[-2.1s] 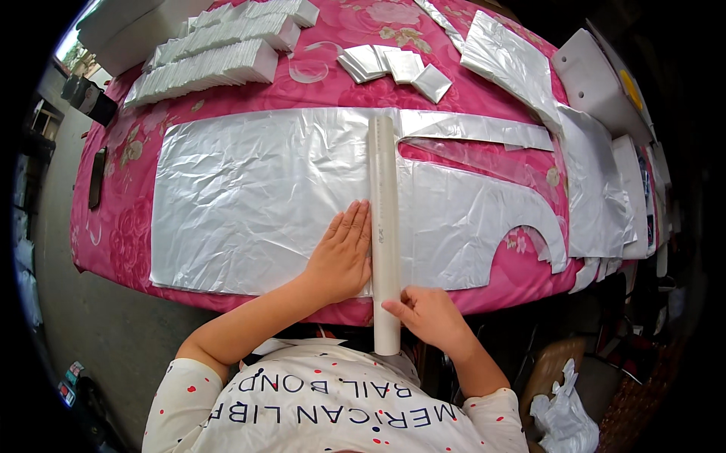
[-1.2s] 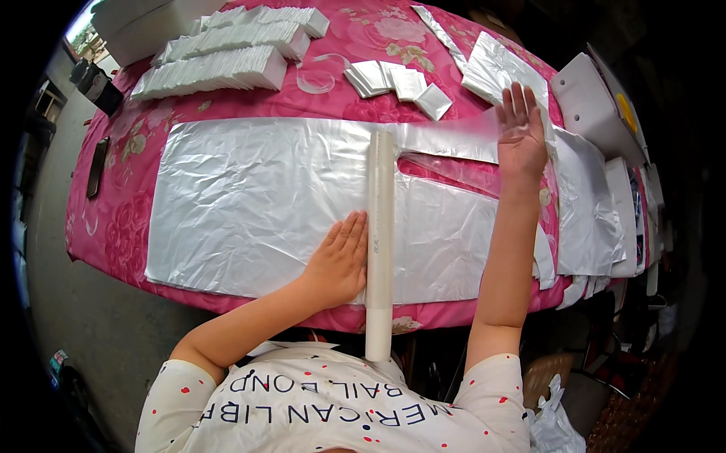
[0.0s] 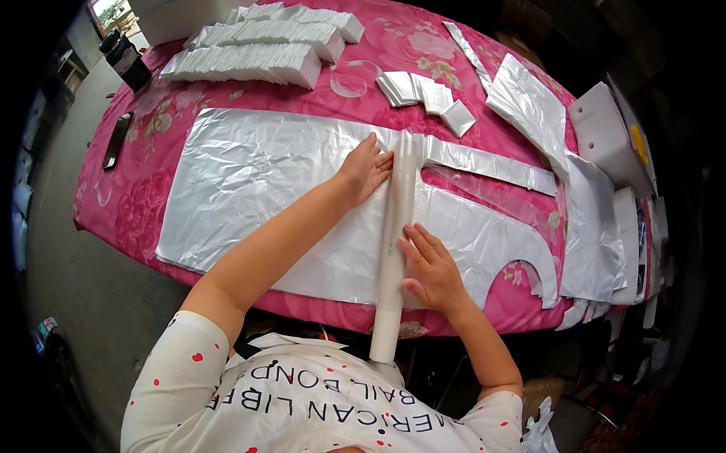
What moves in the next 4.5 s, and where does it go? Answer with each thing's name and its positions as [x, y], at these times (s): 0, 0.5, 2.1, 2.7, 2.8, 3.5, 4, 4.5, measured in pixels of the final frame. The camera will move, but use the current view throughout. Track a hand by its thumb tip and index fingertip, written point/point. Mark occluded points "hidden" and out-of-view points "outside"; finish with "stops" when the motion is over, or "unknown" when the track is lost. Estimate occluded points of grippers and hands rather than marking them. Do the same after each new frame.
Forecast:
white plastic rolling tube: [396, 243] [275, 229] [325, 165] [327, 186] [334, 185] [308, 251] [303, 268] [304, 278]
thin white plastic apron: [318, 193] [248, 212] [323, 152] [328, 172] [334, 172] [323, 232] [314, 253] [317, 261]
left hand: [372, 131]/[374, 146] [171, 176]/[190, 158] [300, 314]/[314, 285] [300, 314]/[321, 291] [296, 321]/[325, 298] [282, 307]/[283, 307] [265, 332]/[265, 329] [264, 337]/[270, 333]
right hand: [400, 277]/[401, 238] [234, 309]/[211, 274] [291, 192]/[285, 155] [309, 262]/[308, 227] [308, 268]/[305, 231] [356, 221]/[355, 216] [374, 190]/[378, 196] [377, 200]/[382, 207]

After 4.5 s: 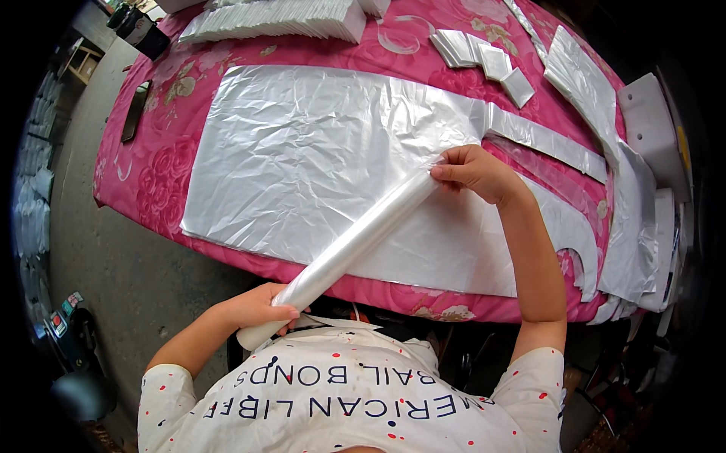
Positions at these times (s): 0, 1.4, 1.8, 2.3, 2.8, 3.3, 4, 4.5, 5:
white plastic rolling tube: [346, 251] [411, 197] [416, 205] [431, 234] [431, 123] stops
thin white plastic apron: [363, 236] [411, 180] [407, 181] [401, 201] [397, 204] [384, 255] [400, 187] [405, 187] [408, 214]
left hand: [300, 317]/[306, 311] [365, 310]/[396, 254] [379, 324]/[403, 274] [369, 303]/[402, 279] [375, 305]/[406, 286] [354, 305]/[381, 288] [388, 243]/[381, 183] [391, 248]/[394, 194] [377, 237]/[400, 213]
right hand: [432, 171]/[438, 178] [456, 112]/[453, 106] [423, 218]/[420, 185] [447, 252]/[437, 224] [434, 132]/[427, 106] [408, 271]/[388, 244] [413, 206]/[415, 219] [414, 220]/[431, 185] [429, 215]/[409, 200]

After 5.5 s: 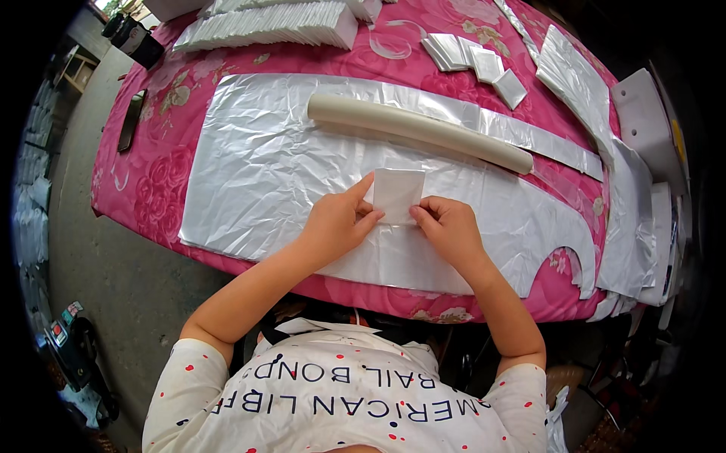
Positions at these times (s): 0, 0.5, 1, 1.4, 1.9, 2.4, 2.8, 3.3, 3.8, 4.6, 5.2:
white plastic rolling tube: [422, 129] [422, 129] [422, 129] [422, 129] [422, 129] [422, 129] [422, 129] [404, 194] [446, 216] [452, 217] [441, 217]
thin white plastic apron: [397, 196] [399, 191] [408, 197] [386, 195] [294, 267] [439, 95] [511, 86] stops
thin white plastic apron: [346, 178] [346, 178] [346, 178] [346, 178] [346, 178] [346, 178] [346, 178] [346, 178] [452, 202] [441, 200] [366, 182]
left hand: [380, 220]/[370, 175] [377, 201]/[364, 152] [418, 247]/[402, 172] [401, 241]/[379, 170] [281, 299]/[294, 296] [299, 286]/[298, 262] [321, 287]/[329, 261] [400, 263]/[409, 212] [444, 298]/[460, 252] [456, 248]/[457, 240] [224, 165]/[233, 149]
right hand: [415, 208]/[414, 213] [415, 200]/[418, 215] [409, 209]/[421, 216] [398, 211]/[404, 181] [261, 309]/[252, 267] [462, 113]/[461, 114] [509, 98]/[524, 94] [412, 266]/[430, 222] [580, 252]/[586, 244] [440, 284]/[447, 267] [413, 322]/[434, 317]

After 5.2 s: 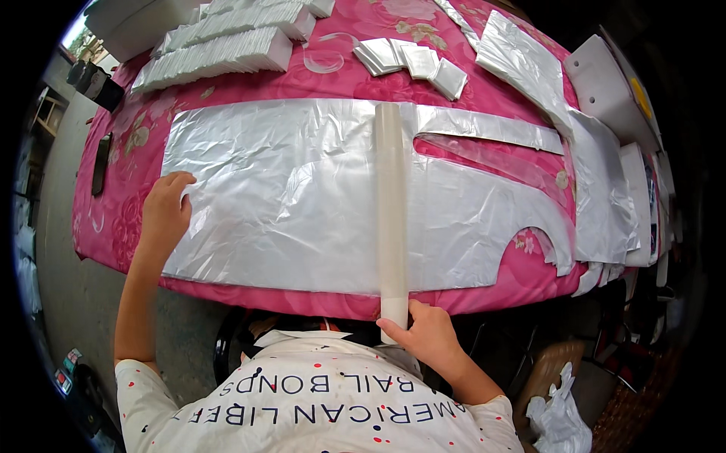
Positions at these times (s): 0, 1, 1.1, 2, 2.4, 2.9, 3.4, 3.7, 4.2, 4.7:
white plastic rolling tube: [391, 217] [395, 221] [395, 221] [395, 221] [395, 221] [395, 219] [269, 215] [228, 220] [178, 212] [213, 202]
thin white plastic apron: [318, 195] [316, 191] [316, 192] [310, 180] [307, 181] [302, 172] [247, 193] [234, 210] [196, 196] [245, 168]
left hand: [183, 197]/[189, 182] [377, 241]/[378, 201] [377, 241]/[378, 202] [383, 245]/[382, 205] [382, 231]/[378, 190] [354, 108]/[378, 122] [168, 174]/[190, 157] [142, 283]/[157, 267] [200, 298]/[164, 273] [221, 339]/[263, 287]
right hand: [379, 323]/[402, 316] [407, 139]/[395, 157] [422, 118]/[406, 124] [222, 153]/[221, 140] [240, 258]/[222, 214] [405, 243]/[403, 201] [229, 290]/[214, 262] [246, 234]/[226, 204] [156, 207]/[151, 175] [185, 168]/[203, 140]

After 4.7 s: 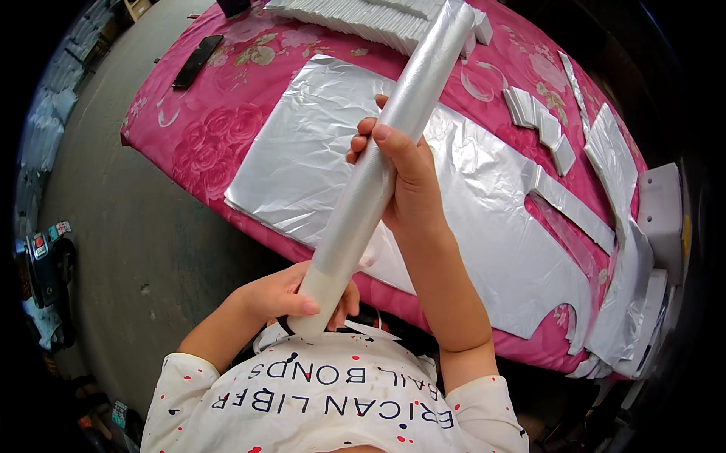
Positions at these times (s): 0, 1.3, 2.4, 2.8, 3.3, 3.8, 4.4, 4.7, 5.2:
white plastic rolling tube: [378, 170] [476, 203] [395, 259] [390, 259] [344, 285] [419, 266] [453, 230] [467, 239] [452, 268]
thin white plastic apron: [388, 147] [496, 193] [423, 250] [412, 253] [492, 230] [440, 223] [454, 205] [452, 206] [436, 228]
left hand: [323, 311]/[366, 269] [425, 300]/[421, 283] [341, 316]/[341, 308] [336, 317]/[338, 308] [277, 328]/[289, 316] [375, 266]/[394, 240] [392, 327]/[422, 281] [395, 333]/[426, 287] [391, 310]/[425, 295]
right hand: [383, 124]/[379, 101] [491, 185]/[483, 166] [522, 187]/[514, 185] [485, 208]/[481, 212] [565, 198]/[561, 201] [514, 169]/[509, 172] [499, 172]/[505, 157] [476, 257]/[485, 224] [467, 288]/[476, 256]

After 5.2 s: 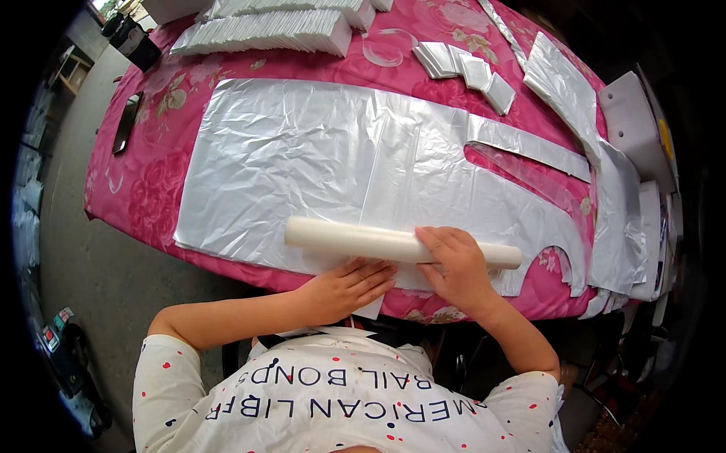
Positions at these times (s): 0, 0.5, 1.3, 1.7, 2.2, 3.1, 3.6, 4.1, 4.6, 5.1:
white plastic rolling tube: [405, 246] [403, 134] stops
thin white plastic apron: [381, 210] [385, 215] [376, 248] [384, 197] [393, 190] [395, 204] [380, 246] [379, 205] [382, 201] [384, 208]
left hand: [359, 304]/[389, 280] [365, 311]/[395, 287] [353, 280]/[376, 248] [364, 230]/[366, 198] [387, 267]/[383, 211] [367, 232]/[384, 208] [352, 264]/[375, 244] [362, 217]/[347, 176] [380, 234]/[381, 187] [399, 251]/[381, 182]
right hand: [428, 262]/[424, 227] [413, 151]/[408, 119] [394, 264]/[382, 246] [399, 229]/[398, 228] [397, 219]/[400, 225] [415, 213]/[398, 194] [402, 255]/[389, 243] [396, 212]/[401, 223] [395, 207]/[403, 223] [394, 222]/[406, 225]

